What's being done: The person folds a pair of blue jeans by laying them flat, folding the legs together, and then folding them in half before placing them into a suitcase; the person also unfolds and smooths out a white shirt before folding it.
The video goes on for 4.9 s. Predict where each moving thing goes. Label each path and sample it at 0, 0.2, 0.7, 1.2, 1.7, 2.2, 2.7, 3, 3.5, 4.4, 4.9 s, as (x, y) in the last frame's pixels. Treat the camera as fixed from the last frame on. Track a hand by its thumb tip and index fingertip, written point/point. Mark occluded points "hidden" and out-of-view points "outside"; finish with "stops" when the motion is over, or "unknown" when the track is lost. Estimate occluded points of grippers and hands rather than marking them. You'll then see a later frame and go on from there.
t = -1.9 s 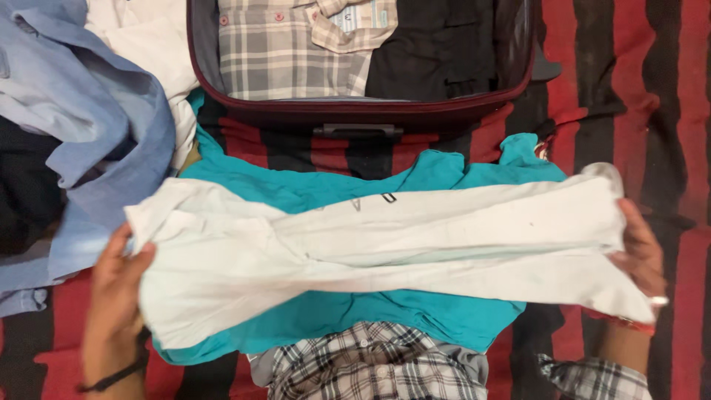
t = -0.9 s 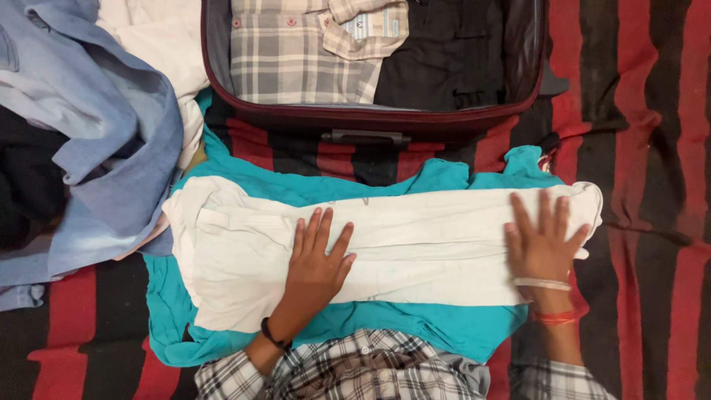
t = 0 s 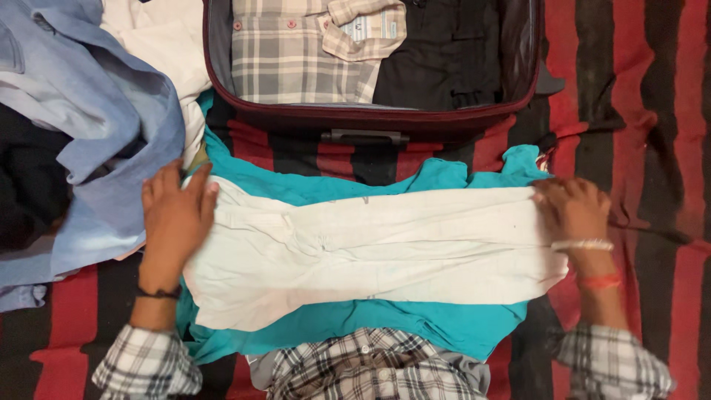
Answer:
white printed T-shirt: (375, 248) (377, 250) (380, 246) (378, 245) (378, 245) (375, 249) (373, 249) (372, 252) (374, 256) (382, 212) (369, 187)
left hand: (219, 190)/(210, 170) (215, 186)/(207, 177) (237, 181)/(233, 168) (262, 245)/(257, 235) (274, 309)/(268, 308) (256, 276)/(261, 260) (250, 241)/(257, 227) (282, 234)/(286, 217) (258, 234)/(264, 214) (137, 97)/(148, 90) (145, 11)/outside
right hand: (531, 203)/(535, 187) (543, 189)/(552, 184) (534, 196)/(545, 183) (471, 278)/(475, 264) (496, 281)/(492, 268) (476, 240)/(476, 215) (378, 246)/(376, 212) (343, 223)/(339, 210) (368, 220)/(355, 209) (620, 134)/(614, 137) (607, 81)/(597, 83)

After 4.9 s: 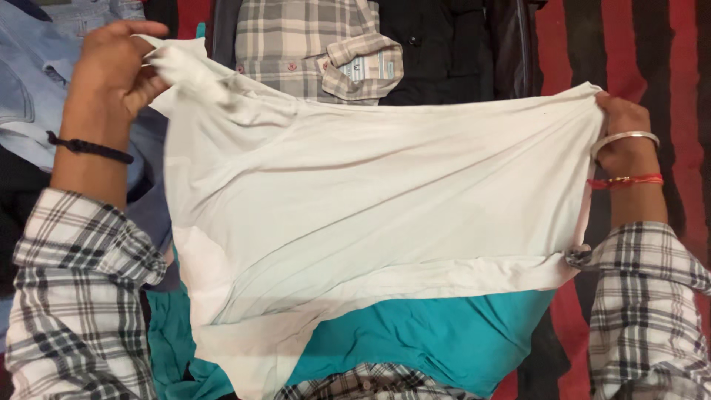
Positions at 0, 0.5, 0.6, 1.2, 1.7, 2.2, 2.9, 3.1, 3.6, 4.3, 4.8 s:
white printed T-shirt: (372, 206) (379, 218) (380, 221) (374, 174) (370, 171) (365, 165) (364, 182) (364, 184) (368, 193) (370, 197) (368, 203)
left hand: (151, 46)/(158, 28) (231, 89)/(216, 51) (232, 88)/(220, 60) outside (226, 43)/outside (259, 105)/(251, 86) (342, 297)/(340, 284) (337, 295)/(335, 288) (301, 326)/(313, 302) (310, 330)/(320, 314) (272, 349)/(287, 317)
right hand: (605, 94)/(595, 96) (561, 108)/(560, 101) (555, 110)/(557, 109) (601, 62)/(601, 72) (537, 84)/(556, 58) (495, 115)/(497, 90) (499, 219)/(503, 209) (507, 220)/(512, 210) (563, 277)/(550, 259) (398, 299)/(381, 264) (506, 284)/(482, 252)

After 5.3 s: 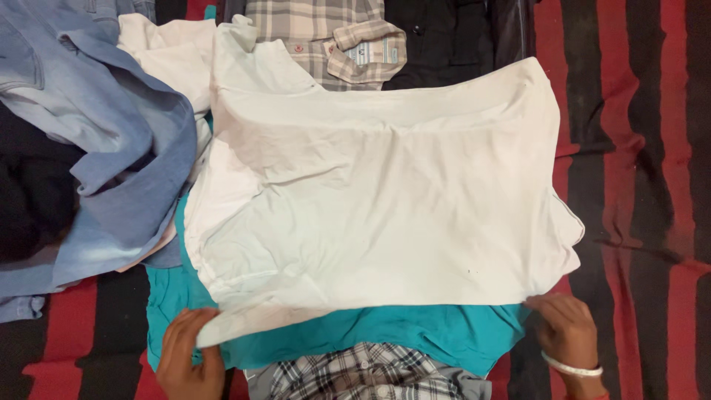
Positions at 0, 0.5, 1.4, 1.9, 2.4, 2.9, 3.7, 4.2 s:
white printed T-shirt: (378, 198) (391, 193) (413, 190) (389, 257) (343, 245) (370, 221) (381, 191) (372, 169)
left hand: (215, 330)/(215, 311) (403, 356)/(401, 341) (262, 153)/(264, 136) (273, 289)/(266, 276) (198, 210)/(193, 199) (220, 137)/(208, 79) (266, 114)/(255, 111) (194, 20)/(191, 32)
right hand: (543, 314)/(526, 295) (353, 316)/(337, 272) (475, 269)/(485, 248) (400, 248)/(403, 221) (517, 238)/(502, 216) (559, 141)/(536, 136) (501, 131)/(507, 126) (603, 43)/(600, 50)

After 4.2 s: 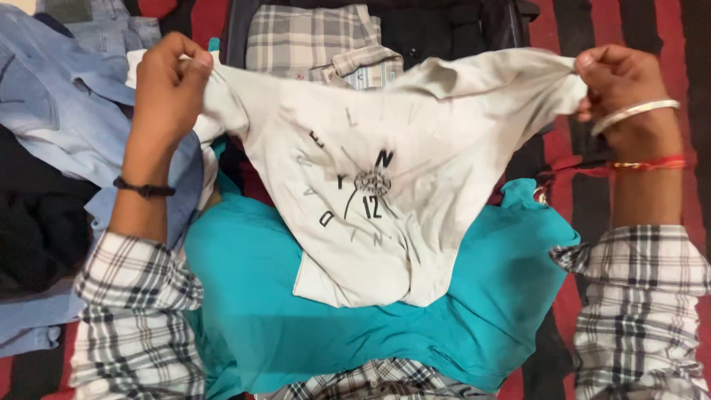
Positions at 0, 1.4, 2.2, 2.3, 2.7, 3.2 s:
white printed T-shirt: (372, 183) (394, 211) (386, 220) (386, 219) (390, 221) (396, 236)
left hand: (199, 52)/(197, 62) (311, 320)/(316, 273) (290, 204)/(267, 184) (302, 185)/(281, 170) (343, 184)/(335, 161) (411, 253)/(410, 220)
right hand: (592, 53)/(591, 60) (488, 309)/(468, 277) (502, 207)/(515, 180) (488, 182)/(505, 158) (451, 179)/(465, 154) (407, 249)/(399, 232)

